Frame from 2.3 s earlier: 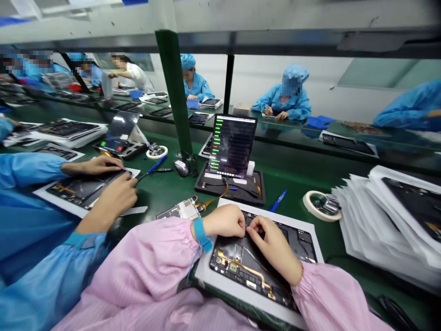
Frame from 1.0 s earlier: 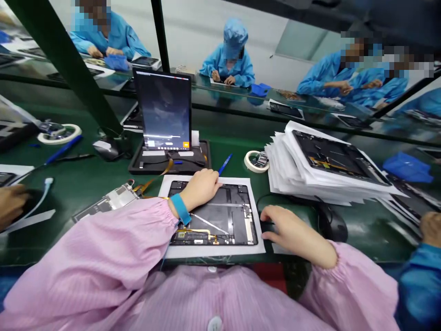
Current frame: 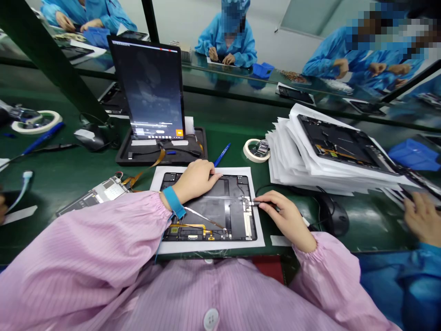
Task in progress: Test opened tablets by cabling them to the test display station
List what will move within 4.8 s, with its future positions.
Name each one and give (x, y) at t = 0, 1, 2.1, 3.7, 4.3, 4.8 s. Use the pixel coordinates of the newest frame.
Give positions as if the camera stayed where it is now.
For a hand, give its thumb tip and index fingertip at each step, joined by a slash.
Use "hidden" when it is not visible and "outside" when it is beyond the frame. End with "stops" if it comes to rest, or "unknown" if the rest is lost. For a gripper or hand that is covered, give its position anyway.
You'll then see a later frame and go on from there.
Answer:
opened black tablet on white sheet: (209, 208) (216, 214) (210, 211) stops
left hand: (221, 174)/(213, 177) (223, 175)/(214, 179) (221, 176)/(213, 180) (155, 132)/(152, 111) (162, 121)/(162, 98) (228, 180)/(221, 180)
right hand: (261, 203)/(255, 202) (257, 212)/(252, 200) (261, 210)/(254, 205) unknown

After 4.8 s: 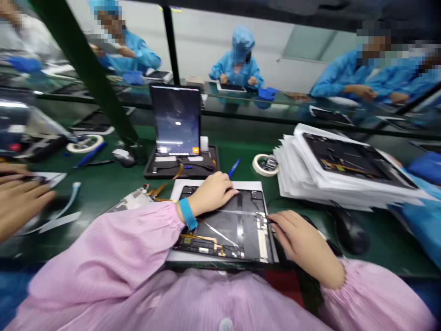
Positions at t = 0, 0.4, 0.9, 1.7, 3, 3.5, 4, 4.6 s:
right hand: (274, 227)/(266, 222) (278, 224)/(268, 212) (270, 221)/(272, 218) (265, 222)/(266, 216) unknown

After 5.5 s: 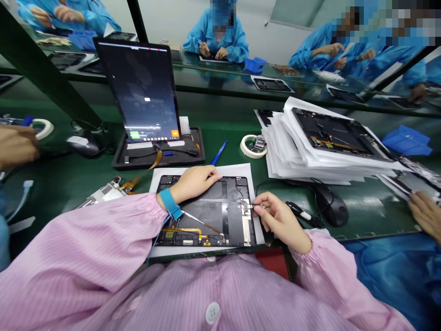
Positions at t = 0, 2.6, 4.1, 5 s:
opened black tablet on white sheet: (206, 211) (214, 212) (197, 213) (198, 212)
blue pen: (219, 153) (219, 153) (273, 186) (268, 188)
orange flex ribbon cable: (130, 186) (130, 186) (130, 186) (179, 197)
left hand: (220, 176)/(215, 180) (223, 174)/(217, 177) (186, 180)/(178, 179) (185, 200)/(176, 193)

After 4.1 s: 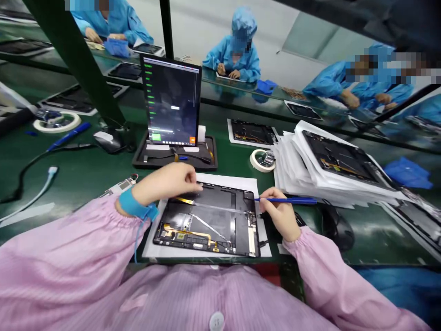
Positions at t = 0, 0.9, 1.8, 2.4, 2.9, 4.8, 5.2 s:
opened black tablet on white sheet: (209, 219) (209, 217) (209, 222) (208, 223) (205, 215) hidden (229, 122)
opened black tablet on white sheet: (345, 159) (345, 159) (345, 159) (345, 159) (345, 159) hidden (217, 208)
blue pen: (286, 200) (287, 204) (230, 155) stops
orange flex ribbon cable: (182, 200) (191, 201) (191, 203) (191, 203) (169, 141) (165, 142) (186, 167)
left hand: (201, 186)/(193, 184) (198, 205)/(189, 197) (189, 202)/(190, 207) (192, 202)/(191, 204) (172, 139)/(173, 143) (169, 136)/(170, 141) (190, 164)/(189, 167)
right hand: (261, 198)/(263, 200) (261, 196)/(263, 201) (261, 159)/(262, 157) (220, 182)/(225, 177) (226, 180)/(232, 182) unknown

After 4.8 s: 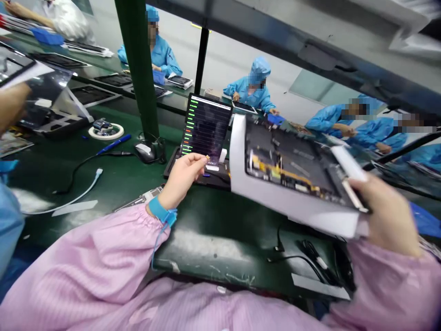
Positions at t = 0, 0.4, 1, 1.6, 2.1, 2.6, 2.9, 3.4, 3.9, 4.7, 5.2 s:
opened black tablet on white sheet: hidden (234, 228) (233, 228) (233, 227) (233, 232) (239, 231) (238, 234) (237, 231) (235, 231) (239, 229) (243, 242)
black USB test cable: (300, 258) hidden hidden hidden hidden hidden hidden hidden (297, 239) (294, 238) (285, 245)
orange flex ribbon cable: (205, 163) (217, 185) (219, 211) (220, 213) (222, 214) (209, 208) (216, 211) (190, 202) stops
left hand: (210, 159)/(207, 162) (219, 183)/(217, 185) (215, 210)/(217, 213) (215, 211)/(218, 215) (219, 213)/(219, 215) (216, 159)/(213, 142) (231, 173)/(227, 164) (242, 203)/(235, 201) (242, 203)/(235, 201) (248, 199)/(241, 200) (248, 204)/(239, 204)

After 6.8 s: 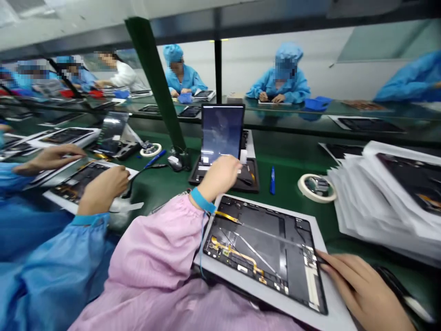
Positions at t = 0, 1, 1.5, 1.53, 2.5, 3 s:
black USB test cable: (327, 263) hidden hidden hidden (346, 279) hidden
left hand: (237, 169)/(237, 169) (226, 165)/(219, 153) (225, 163)/(221, 150) (225, 163)/(222, 150) (280, 212)/(275, 216) (278, 214)/(272, 216)

